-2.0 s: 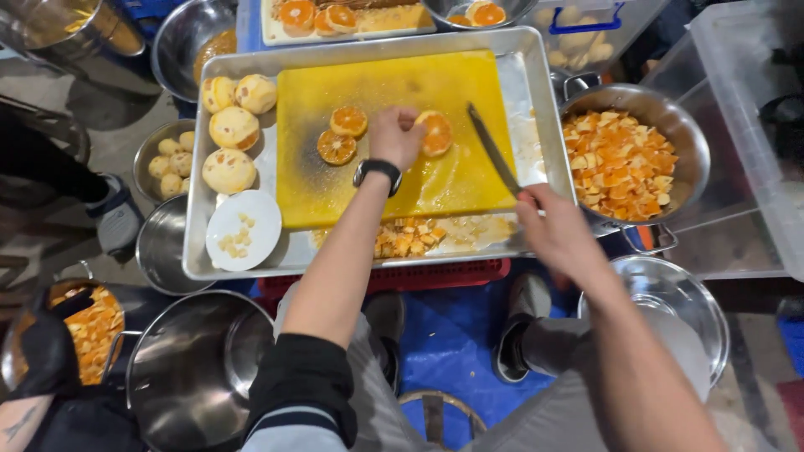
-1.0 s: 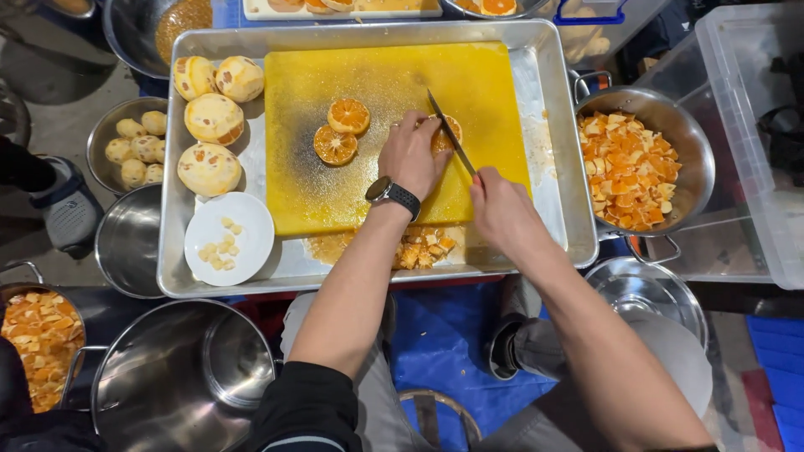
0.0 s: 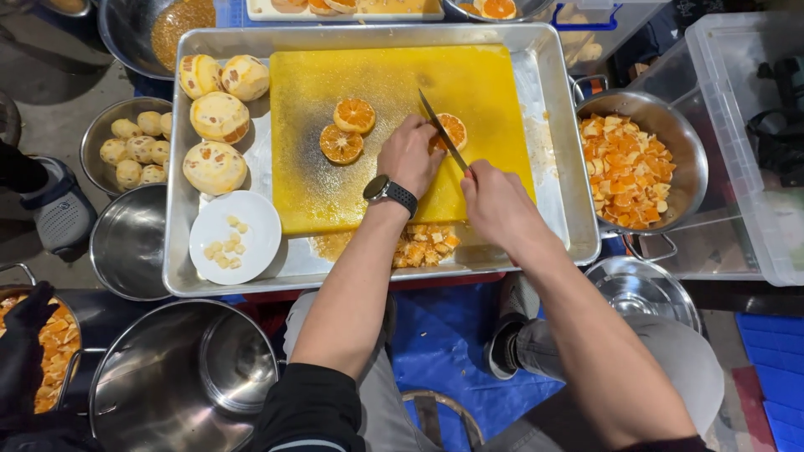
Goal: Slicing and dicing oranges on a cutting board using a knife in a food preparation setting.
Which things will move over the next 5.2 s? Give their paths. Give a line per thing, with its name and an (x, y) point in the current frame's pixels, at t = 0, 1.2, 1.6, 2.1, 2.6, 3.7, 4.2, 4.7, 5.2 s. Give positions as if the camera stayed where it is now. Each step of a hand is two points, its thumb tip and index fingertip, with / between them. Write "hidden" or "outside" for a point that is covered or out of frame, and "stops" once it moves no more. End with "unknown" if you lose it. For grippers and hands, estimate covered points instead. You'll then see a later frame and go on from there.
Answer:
knife with red handle: (459, 159) (508, 195) (505, 208) (483, 187) (503, 224) (507, 226) (506, 217) (531, 263) (553, 189)
peeled orange half: (447, 133) (459, 145) (459, 149) (460, 149) (460, 149) (461, 147) (452, 137) (464, 135) (489, 132)
left hand: (438, 153)/(435, 139) (459, 168)/(446, 134) (465, 174)/(448, 135) (463, 172)/(448, 138) (458, 173)/(444, 141) (438, 159)/(429, 138) (424, 145)/(427, 118) (427, 150)/(435, 140) (442, 132)/(449, 101)
right hand: (469, 175)/(469, 185) (513, 221)/(510, 224) (513, 233)/(509, 232) (494, 208)/(490, 213) (510, 257)/(511, 259) (514, 255)/(516, 253) (529, 254)/(528, 243) (563, 287)/(551, 270) (580, 225)/(578, 218)

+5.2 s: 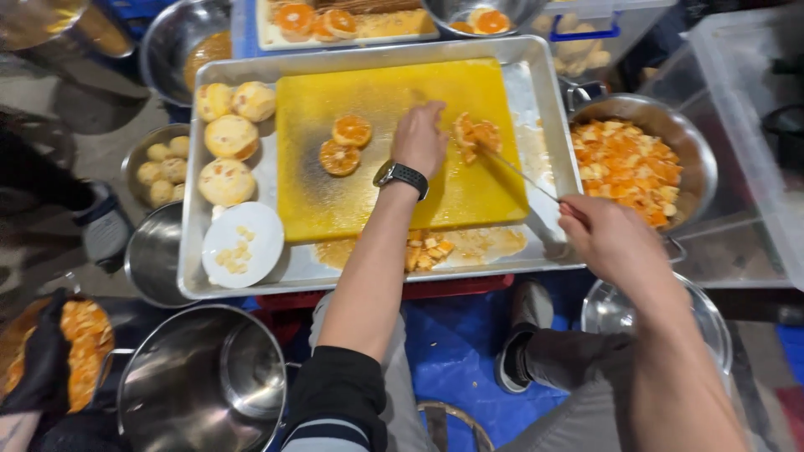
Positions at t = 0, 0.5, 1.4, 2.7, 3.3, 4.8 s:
knife with red handle: (540, 190) (498, 208) (463, 177) (503, 251) (476, 197) (476, 219)
peeled orange half: (352, 131) (435, 152) (441, 150) (438, 160) (439, 158) (441, 152)
left hand: (436, 138)/(442, 109) (430, 174)/(425, 146) (438, 167)/(435, 144) (420, 172)/(445, 147) (448, 175)/(428, 143) (445, 170)/(433, 146)
right hand: (566, 223)/(566, 217) (508, 235)/(506, 226) (474, 194)/(474, 202) (519, 288)/(523, 303) (487, 229)/(486, 233) (484, 249)/(490, 262)

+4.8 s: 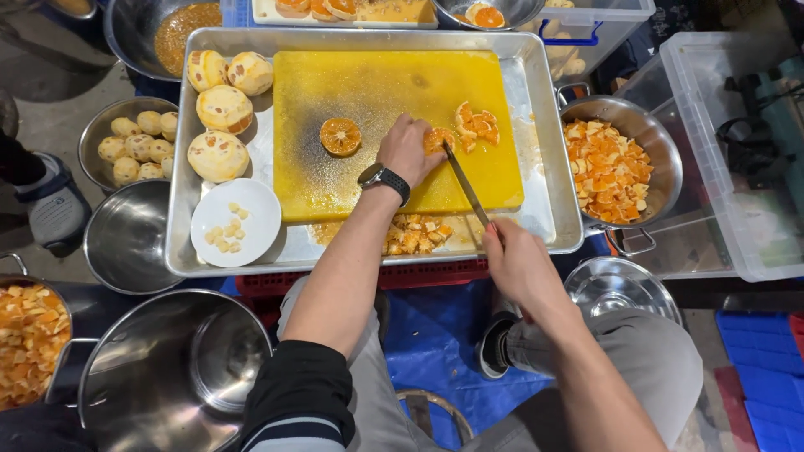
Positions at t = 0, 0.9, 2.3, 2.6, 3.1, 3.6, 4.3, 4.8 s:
knife with red handle: (475, 203) (472, 194) (440, 185) (427, 166) (425, 162) (449, 196) (470, 233) (472, 195)
peeled orange half: (340, 136) (340, 136) (413, 144) (414, 143) (415, 143) (418, 141) (418, 144) (423, 146)
left hand: (439, 159)/(427, 135) (434, 157)/(422, 139) (419, 163)/(405, 139) (414, 161)/(405, 142) (413, 161)/(405, 144) (413, 159)/(406, 145) (401, 161)/(406, 130) (415, 164)/(410, 139)
right hand: (483, 232)/(486, 246) (483, 222)/(484, 227) (450, 212)/(452, 213) (436, 189)/(437, 195) (438, 186)/(438, 197) (461, 225)/(466, 237) (483, 264)/(489, 276) (483, 224)/(484, 235)

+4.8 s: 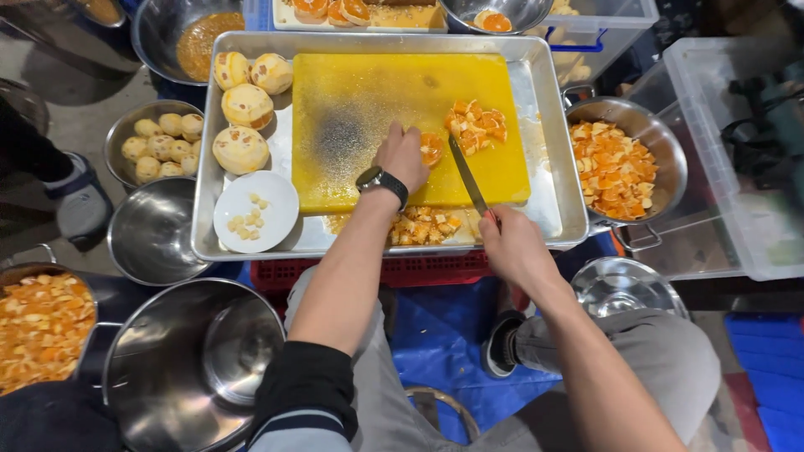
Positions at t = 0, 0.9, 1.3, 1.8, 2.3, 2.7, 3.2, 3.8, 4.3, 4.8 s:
knife with red handle: (475, 193) (448, 180) (461, 203) (440, 182) (480, 209) (485, 219) (508, 231) (514, 158) (487, 173) (580, 188)
peeled orange half: (428, 149) (424, 152) (420, 154) (415, 155) (417, 154) (412, 146) (411, 144) hidden hidden hidden
bunch of diced orange pieces: (476, 127) (476, 127) (476, 127) (476, 127) (476, 127) (476, 127) (476, 127) (492, 121) (466, 102) (567, 71)
left hand: (421, 167)/(416, 144) (425, 169)/(414, 143) (423, 175)/(409, 149) (416, 170)/(413, 153) (414, 174)/(404, 152) (398, 149)/(397, 141) (410, 176)/(399, 140) (493, 117)/(466, 101) (454, 109)/(446, 93) (565, 83)/(568, 63)
right hand: (485, 220)/(486, 232) (453, 198)/(455, 211) (475, 232)/(477, 244) (446, 201)/(451, 214) (490, 240)/(490, 248) (508, 251)/(507, 257) (538, 257)/(535, 258) (514, 185)/(506, 188) (492, 169)/(476, 175) (592, 158)/(581, 164)

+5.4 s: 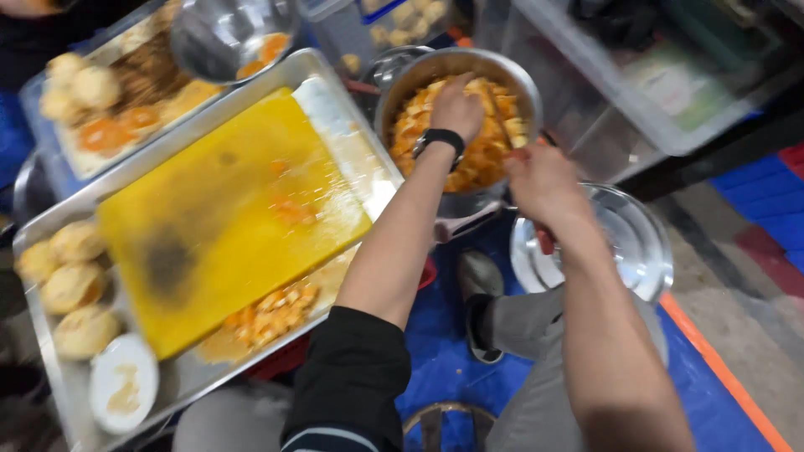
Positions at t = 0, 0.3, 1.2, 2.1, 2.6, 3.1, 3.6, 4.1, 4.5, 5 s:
knife with red handle: (511, 151) (468, 151) (373, 260) (496, 149) (478, 171) (527, 154) (497, 156) (496, 138) (498, 139) (477, 145)
left hand: (471, 96)/(473, 76) (328, 118)/(331, 108) (320, 235)/(305, 205) (356, 147)/(362, 125) (318, 223)/(317, 217) (366, 158)/(363, 148) (407, 121)/(422, 100) (276, 58)/(268, 22) (277, 49)/(257, 35) (233, 59)/(224, 44)
right hand: (517, 166)/(517, 166) (477, 178)/(475, 181) (391, 274)/(387, 264) (511, 178)/(507, 165) (488, 191)/(490, 183) (532, 170)/(533, 166) (516, 176)/(516, 163) (515, 172)/(519, 148) (518, 180)/(520, 150) (499, 187)/(504, 160)

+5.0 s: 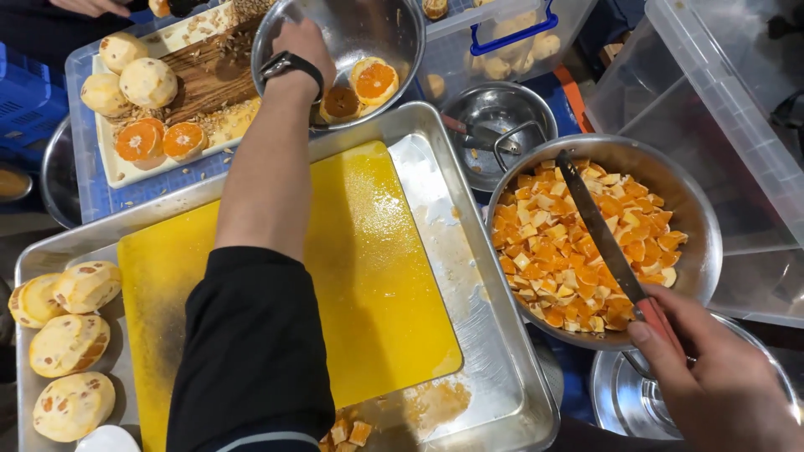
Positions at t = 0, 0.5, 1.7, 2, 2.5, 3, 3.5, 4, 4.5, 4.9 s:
knife with red handle: (618, 266) (621, 269) (613, 275) (607, 272) (567, 293) (482, 354) (454, 386) (393, 394) (365, 362) (419, 451)
peeled orange half: (374, 80) (392, 81) (379, 84) (326, 77) (268, 225) (340, 291) (389, 297) (373, 283) (371, 282) (372, 276)
peeled orange half: hidden hidden (353, 91) (290, 91) (267, 238) (272, 271) stops
peeled orange half with pale pith: hidden hidden (360, 64) (292, 56) (269, 245) stops
left hand: (316, 61)/(309, 40) (384, 90)/(379, 76) (369, 90)/(391, 62) (309, 79)/(338, 42) (284, 273)/(261, 217) (343, 325)/(328, 290) (387, 344)/(334, 281) (376, 314)/(357, 284) stops
right hand: (644, 340)/(654, 298) (646, 343)/(656, 303) (633, 336)/(639, 296) (624, 329)/(627, 293) (587, 350)/(591, 305) (511, 412)/(506, 365) (473, 442)/(474, 388) (418, 451)/(419, 401) (381, 406)/(389, 367) outside

